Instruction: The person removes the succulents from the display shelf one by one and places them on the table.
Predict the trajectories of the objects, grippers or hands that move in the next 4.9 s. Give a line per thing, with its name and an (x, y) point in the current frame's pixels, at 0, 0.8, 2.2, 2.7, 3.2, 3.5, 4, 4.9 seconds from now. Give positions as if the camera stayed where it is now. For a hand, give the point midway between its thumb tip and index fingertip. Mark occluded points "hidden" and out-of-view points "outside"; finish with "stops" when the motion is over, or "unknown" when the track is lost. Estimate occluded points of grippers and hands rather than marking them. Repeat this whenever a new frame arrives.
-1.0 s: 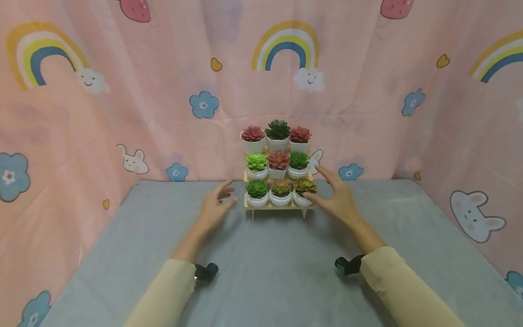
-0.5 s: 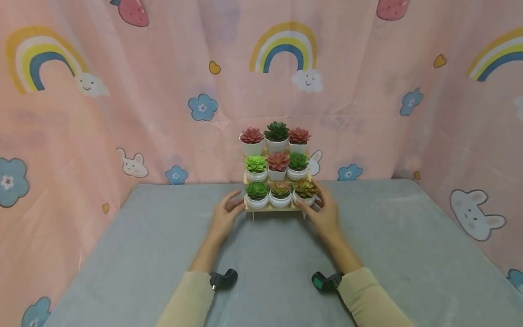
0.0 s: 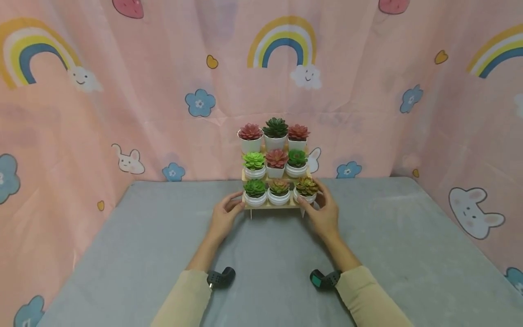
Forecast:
yellow-brown succulent in round white pot: (306, 190) (334, 180) stops
right hand: (312, 188) (340, 178) (339, 179) (344, 163) (325, 160) (303, 173) (289, 188) (289, 190)

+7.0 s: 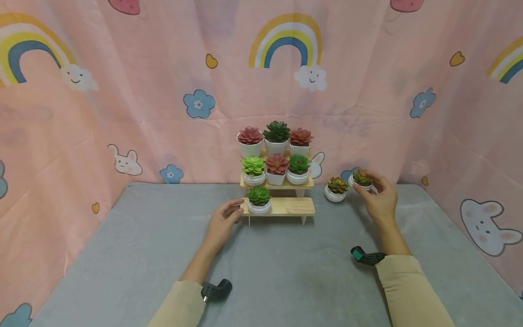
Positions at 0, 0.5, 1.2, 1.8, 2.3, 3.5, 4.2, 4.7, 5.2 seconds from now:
green and orange succulent in round white pot: (361, 182) (361, 187) (357, 192) stops
green succulent in round white pot: (259, 200) (259, 200) (259, 200) (259, 200) (259, 200) (259, 199) (259, 200) (260, 197) (266, 188)
right hand: (366, 177) (365, 182) (361, 187) (369, 164) (334, 165) (266, 200) (265, 201) (267, 198) (272, 189)

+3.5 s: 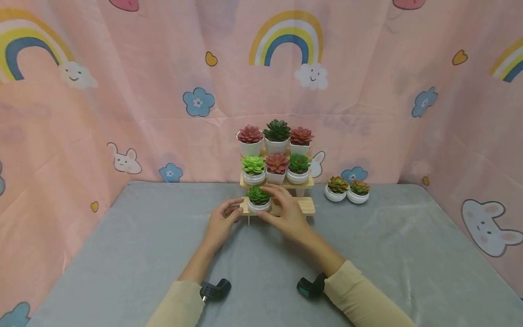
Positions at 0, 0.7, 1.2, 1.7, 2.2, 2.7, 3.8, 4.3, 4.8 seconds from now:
green succulent in round white pot: (259, 199) (259, 199) (260, 197) (266, 188) (282, 179) (312, 163) (378, 152) (385, 163) (384, 174)
right hand: (266, 200) (265, 200) (266, 198) (272, 189) (289, 180) (320, 165) (382, 153) (389, 161) (391, 170)

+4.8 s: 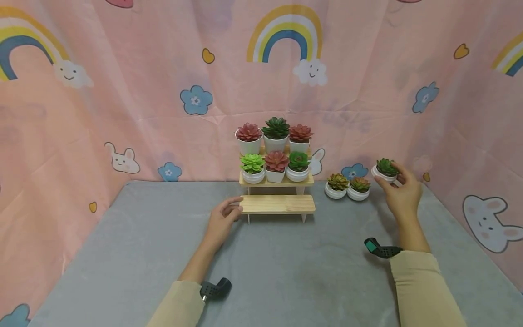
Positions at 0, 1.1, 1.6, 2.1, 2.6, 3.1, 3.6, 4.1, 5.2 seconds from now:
green succulent in round white pot: (385, 171) (381, 186) stops
right hand: (391, 167) (386, 184) (387, 182) (386, 162) (356, 147) (316, 149) (306, 158) (301, 164) (304, 167)

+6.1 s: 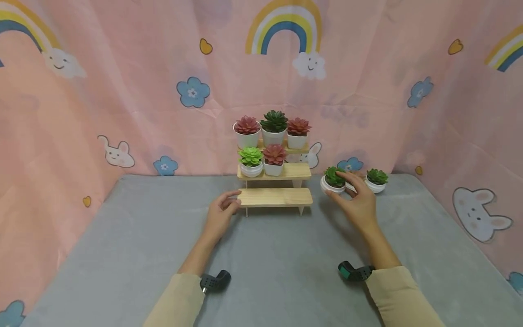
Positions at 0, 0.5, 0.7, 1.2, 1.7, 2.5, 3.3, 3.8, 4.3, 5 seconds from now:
dark green succulent in round white pot: (333, 181) (335, 189) (335, 193) stops
red succulent in angular white pot: (274, 160) (274, 160) (274, 160) (274, 160) (274, 160) (274, 160) (274, 160) (274, 160) (274, 160) (301, 164)
right hand: (339, 181) (341, 191) (341, 193) (339, 194) (340, 194) (330, 169) (280, 160) (276, 159) (279, 158) (306, 163)

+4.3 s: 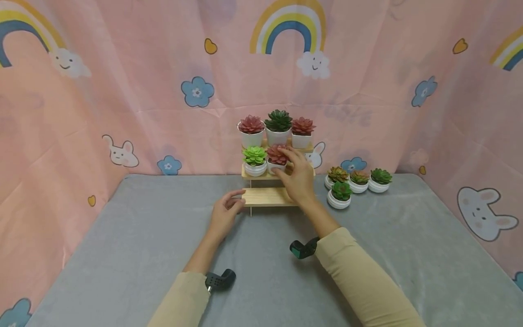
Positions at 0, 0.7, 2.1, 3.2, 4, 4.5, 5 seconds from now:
red succulent in angular white pot: (278, 160) (306, 163) (371, 183) (365, 195) stops
right hand: (283, 158) (311, 163) (374, 182) (366, 194) (373, 188) (345, 168) (301, 154)

